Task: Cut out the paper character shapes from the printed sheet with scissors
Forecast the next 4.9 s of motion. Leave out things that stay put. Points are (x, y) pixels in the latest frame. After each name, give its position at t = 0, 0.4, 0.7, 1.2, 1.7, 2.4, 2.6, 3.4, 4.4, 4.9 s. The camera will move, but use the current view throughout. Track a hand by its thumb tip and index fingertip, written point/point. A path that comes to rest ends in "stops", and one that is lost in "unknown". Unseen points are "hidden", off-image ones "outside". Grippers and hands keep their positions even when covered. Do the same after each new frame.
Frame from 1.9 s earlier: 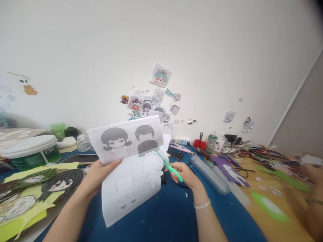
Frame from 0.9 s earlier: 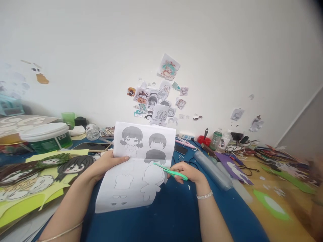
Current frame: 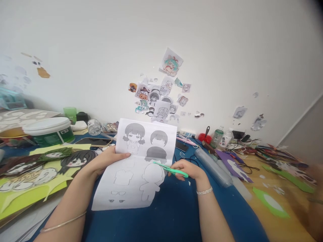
green scissors: (173, 170) (172, 169) (171, 169) (171, 171) (171, 173) (169, 172) (169, 172) (168, 174) (168, 176) (169, 170)
printed character sheet: (138, 162) (139, 161) (139, 161) (139, 162) (139, 163) (139, 164) (139, 164) (140, 166) (141, 169) (140, 161)
left hand: (132, 154)/(133, 151) (133, 154)/(134, 152) (132, 153)/(132, 151) (133, 156)/(133, 155) (132, 156)/(133, 155) (133, 157)/(133, 156) (133, 157)/(134, 156) (132, 159)/(135, 157) (134, 160)/(136, 158) (129, 145)/(134, 151)

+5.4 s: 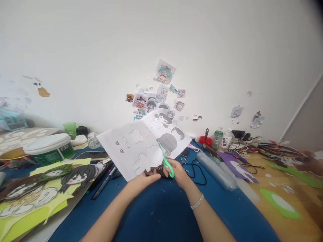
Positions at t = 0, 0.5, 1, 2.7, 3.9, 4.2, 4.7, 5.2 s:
printed character sheet: (145, 143) (158, 132) (160, 134) hidden (156, 139) (159, 140) (160, 140) (164, 147)
left hand: (159, 173)/(155, 174) (156, 149)/(156, 164) (157, 152)/(159, 166) unknown
right hand: (165, 165)/(162, 167) (166, 162)/(161, 163) (169, 163)/(162, 163) (172, 166)/(159, 164) (172, 169)/(159, 167) (169, 166)/(159, 166) (166, 169)/(159, 166) (166, 170)/(159, 167)

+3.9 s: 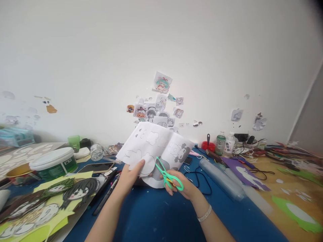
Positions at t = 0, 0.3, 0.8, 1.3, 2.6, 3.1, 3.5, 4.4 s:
green scissors: (168, 177) (167, 175) (166, 176) (167, 177) (168, 179) (167, 181) (165, 183) (170, 166)
printed character sheet: (156, 148) (159, 149) (160, 149) (163, 156) (162, 172) (156, 182) (152, 178) (141, 174)
white paper doll body cutout: hidden hidden hidden hidden (144, 181) (142, 190) (140, 198) (133, 170)
left hand: (143, 158)/(140, 153) (147, 161)/(145, 155) (148, 160)/(146, 156) (153, 167)/(151, 163) (151, 168)/(152, 171) (154, 175)/(152, 179) (153, 185)/(150, 183) (135, 159)/(135, 162)
right hand: (172, 179)/(160, 178) (170, 177)/(160, 176) (167, 180)/(160, 177) (167, 181)/(160, 177) (168, 184)/(161, 180) (167, 185)/(160, 182) (165, 188)/(160, 186) (172, 167)/(165, 166)

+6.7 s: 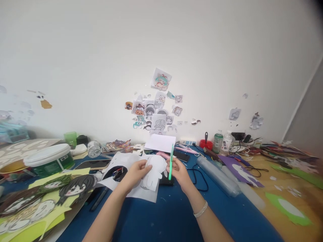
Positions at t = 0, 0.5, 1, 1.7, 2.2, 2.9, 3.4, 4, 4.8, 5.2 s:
green scissors: (171, 163) (166, 172) (167, 173) (167, 173) (167, 173) (166, 173) (165, 174) (164, 178) stops
white paper doll body cutout: (154, 171) (153, 167) (153, 170) (153, 170) (153, 170) (152, 171) (150, 172) (146, 175) (146, 170) (146, 172)
left hand: (153, 166)/(152, 170) (152, 160)/(152, 161) (155, 166)/(155, 160) (156, 163)/(155, 160) (156, 163)/(155, 161) (157, 162)/(154, 161) (155, 163)/(153, 163) (152, 167)/(151, 167) (151, 165)/(150, 167) (151, 168)/(150, 170)
right hand: (166, 168)/(166, 162) (163, 174)/(158, 171) (162, 176)/(158, 169) (163, 175)/(159, 173) (162, 175)/(158, 172) (161, 176)/(158, 172) (160, 178)/(158, 175) (159, 182)/(157, 179) (160, 182)/(158, 179) (160, 185)/(158, 183)

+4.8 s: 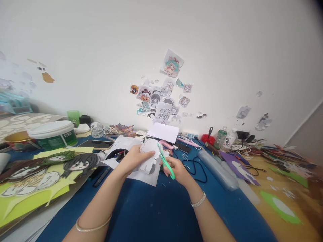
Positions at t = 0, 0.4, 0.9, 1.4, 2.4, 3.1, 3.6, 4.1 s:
green scissors: (167, 164) (166, 166) (166, 169) (166, 170) (169, 162) (170, 160) stops
white paper doll body cutout: (150, 155) (149, 157) (147, 159) (148, 159) (154, 158) (158, 157) stops
left hand: (155, 151)/(154, 153) (155, 154)/(153, 156) (153, 158)/(153, 158) (153, 159)/(153, 159) (161, 151)/(161, 150) (164, 150)/(162, 149) stops
right hand: (162, 168)/(160, 165) (162, 171)/(160, 169) (163, 174)/(159, 172) (163, 175)/(160, 173) (165, 165)/(163, 163) (166, 161)/(162, 158) stops

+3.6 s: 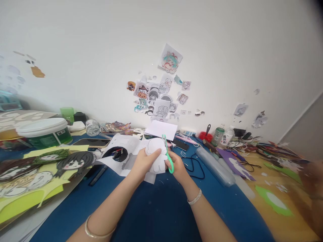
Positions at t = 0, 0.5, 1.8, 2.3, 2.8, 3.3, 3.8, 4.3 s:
green scissors: (169, 157) (170, 157) (168, 158) (168, 158) (167, 158) (171, 153) (175, 149) (177, 148)
white paper doll body cutout: (156, 155) (157, 156) (153, 156) (152, 157) (150, 157) (154, 170) (159, 161) (159, 155)
left hand: (162, 149)/(160, 147) (163, 150)/(160, 149) (159, 152)/(158, 153) (157, 154)/(157, 154) (157, 155)/(157, 156) (161, 169)/(159, 166) (160, 175)/(163, 171) (169, 160)/(169, 172)
right hand: (164, 159)/(161, 155) (164, 159)/(161, 156) (164, 161)/(162, 159) (164, 162)/(162, 160) (164, 163)/(162, 161) (165, 158)/(167, 150) (169, 153)/(172, 147) (171, 150)/(174, 145)

